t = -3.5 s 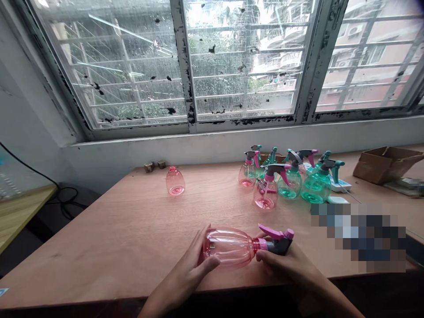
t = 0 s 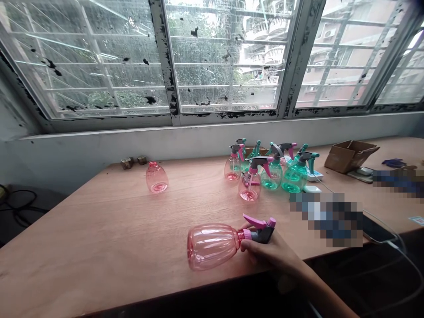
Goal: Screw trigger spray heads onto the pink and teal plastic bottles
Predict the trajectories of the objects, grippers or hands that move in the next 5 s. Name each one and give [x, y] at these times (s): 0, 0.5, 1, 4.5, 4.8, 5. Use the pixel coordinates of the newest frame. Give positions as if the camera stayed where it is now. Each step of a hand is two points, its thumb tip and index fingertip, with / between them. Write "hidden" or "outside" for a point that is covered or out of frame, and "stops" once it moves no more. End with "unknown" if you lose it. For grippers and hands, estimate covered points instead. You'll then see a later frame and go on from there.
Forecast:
translucent pink plastic bottle: [213, 246] [212, 245] [213, 248] [202, 237] stops
pink and grey trigger spray head: [261, 231] [260, 232] [260, 235] hidden [330, 229] [297, 223]

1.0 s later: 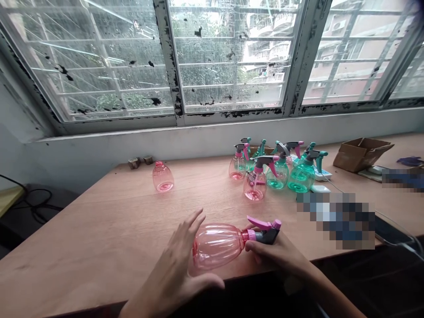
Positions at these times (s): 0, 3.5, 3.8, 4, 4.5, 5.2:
translucent pink plastic bottle: [219, 246] [207, 234] [208, 233] [208, 233] [210, 236] [214, 241]
pink and grey trigger spray head: [266, 233] hidden [338, 229] [304, 223] [271, 219] [259, 231]
left hand: [219, 274]/[206, 218] [206, 249]/[193, 214] [208, 250]/[194, 215] [207, 251]/[194, 215] [209, 253]/[195, 216] [213, 265]/[195, 212]

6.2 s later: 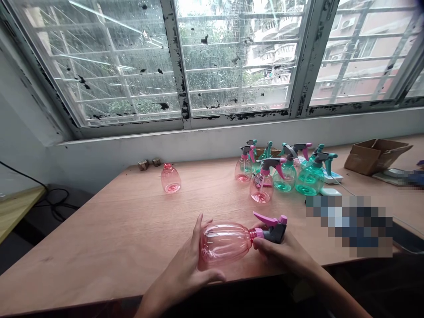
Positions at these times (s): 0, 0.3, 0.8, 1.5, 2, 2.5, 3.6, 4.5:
left hand: [222, 269]/[201, 213] [220, 261]/[201, 213] [219, 263]/[204, 215] [224, 277]/[204, 216] [222, 271]/[203, 214] [222, 270]/[203, 214] [220, 265]/[206, 216] [216, 257]/[206, 218]

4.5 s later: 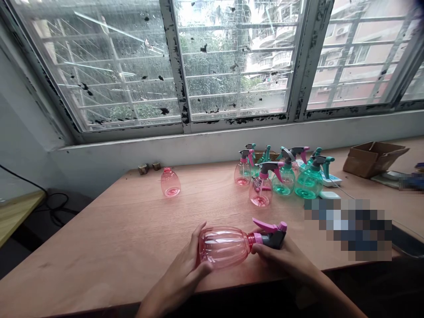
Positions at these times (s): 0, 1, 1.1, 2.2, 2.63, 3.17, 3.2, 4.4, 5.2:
left hand: [215, 262]/[206, 222] [221, 279]/[205, 220] [220, 273]/[205, 220] [221, 276]/[202, 218] [212, 254]/[204, 219] [214, 261]/[204, 220] [213, 260]/[204, 221] [217, 269]/[203, 220] [219, 278]/[203, 218]

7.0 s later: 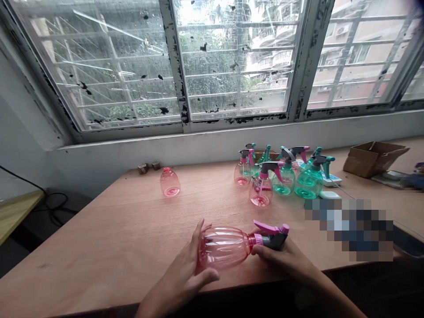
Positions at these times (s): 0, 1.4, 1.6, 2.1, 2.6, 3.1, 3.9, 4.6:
left hand: [218, 269]/[203, 219] [214, 261]/[205, 221] [217, 266]/[204, 220] [217, 269]/[205, 221] [216, 272]/[204, 221] [217, 270]/[205, 220] [218, 270]/[207, 222] [214, 258]/[205, 221]

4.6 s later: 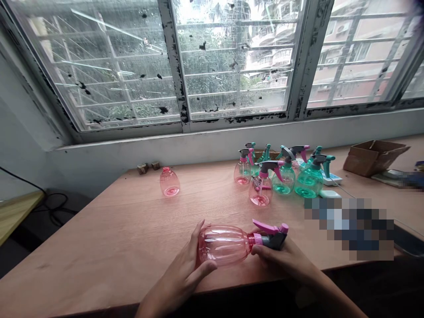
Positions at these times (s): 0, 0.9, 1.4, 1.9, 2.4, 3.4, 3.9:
left hand: [214, 258]/[204, 220] [217, 268]/[203, 220] [216, 263]/[205, 220] [216, 271]/[203, 221] [218, 272]/[205, 220] [217, 265]/[206, 221] [216, 265]/[205, 221]
right hand: [253, 245]/[249, 238] [252, 246]/[248, 236] [251, 246]/[248, 237] [251, 245]/[248, 245] [252, 246]/[246, 229] stops

